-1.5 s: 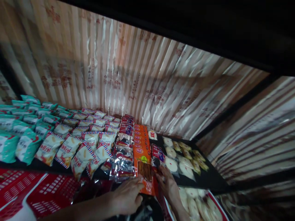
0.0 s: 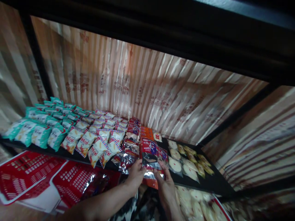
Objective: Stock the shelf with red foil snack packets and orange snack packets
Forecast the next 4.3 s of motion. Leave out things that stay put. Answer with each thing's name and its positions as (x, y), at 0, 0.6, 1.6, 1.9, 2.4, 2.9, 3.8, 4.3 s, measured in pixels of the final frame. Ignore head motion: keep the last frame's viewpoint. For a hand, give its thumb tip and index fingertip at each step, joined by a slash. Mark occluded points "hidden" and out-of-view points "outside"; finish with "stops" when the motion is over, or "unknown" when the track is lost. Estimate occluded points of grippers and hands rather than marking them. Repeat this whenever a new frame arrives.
red foil snack packet: (151, 158) (131, 147) (129, 145) (130, 145) (141, 172) (130, 180) (128, 169) (129, 163)
left hand: (149, 166)/(147, 161) (128, 156)/(126, 150) (126, 161)/(125, 155) (127, 161)/(127, 156) (137, 197)/(138, 186) (122, 202)/(127, 197) (118, 182)/(122, 179) (120, 172)/(125, 168)

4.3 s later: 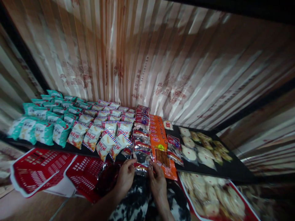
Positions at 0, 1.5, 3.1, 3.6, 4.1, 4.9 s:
red foil snack packet: (174, 149) (175, 149) (143, 159) (143, 160) (143, 155) (142, 151)
left hand: (132, 166)/(137, 161) (137, 176)/(143, 171) (141, 171)/(141, 166) (140, 170)/(137, 163) (139, 163)/(137, 159) (141, 158)/(139, 153)
right hand: (150, 167)/(149, 163) (179, 160)/(182, 155) (154, 174)/(153, 171) unknown

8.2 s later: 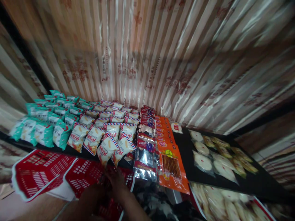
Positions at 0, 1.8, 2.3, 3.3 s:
red foil snack packet: hidden (151, 158) (151, 140) (147, 139)
right hand: (108, 193)/(105, 175) (161, 160)/(159, 159) (156, 139)/(157, 140) (156, 141)/(157, 138)

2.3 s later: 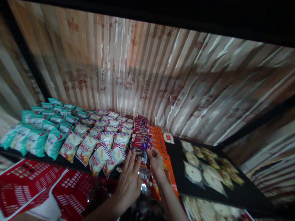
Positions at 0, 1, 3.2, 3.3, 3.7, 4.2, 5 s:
red foil snack packet: hidden hidden (102, 195) (100, 196) (91, 208) (120, 186) (161, 188)
left hand: (136, 174)/(141, 158) (140, 167)/(140, 157) (104, 186)/(101, 190) (100, 190)/(98, 195) (83, 211)/(89, 206) (103, 199)/(106, 197) outside/(147, 200)
right hand: (147, 149)/(148, 149) (148, 151)/(149, 148) (101, 209)/(96, 203) (103, 206)/(97, 195) outside/(87, 212) (124, 191)/(123, 195) (168, 194)/(170, 192)

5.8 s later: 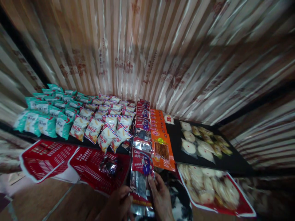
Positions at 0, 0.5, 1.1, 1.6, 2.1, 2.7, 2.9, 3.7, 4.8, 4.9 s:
red foil snack packet: (142, 180) (142, 173) (142, 169) (140, 161) (141, 155) (142, 155) (143, 155) (143, 153) stops
right hand: (150, 176)/(148, 173) (150, 169)/(147, 167) (148, 165)/(147, 164) (150, 171)/(150, 169) (150, 165)/(150, 164) (150, 164)/(148, 163) (149, 163)/(148, 162) (149, 163)/(148, 161) (149, 163)/(150, 161) (149, 162)/(151, 161)

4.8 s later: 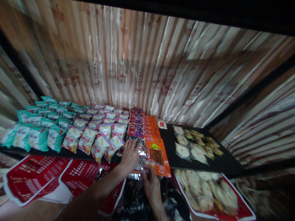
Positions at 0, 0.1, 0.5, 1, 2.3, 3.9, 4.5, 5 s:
red foil snack packet: (140, 160) (140, 159) (141, 158) (141, 157) (141, 157) (135, 154) stops
red foil snack packet: (104, 176) (104, 176) (104, 176) (104, 176) (104, 176) (104, 176) (100, 178) (96, 180)

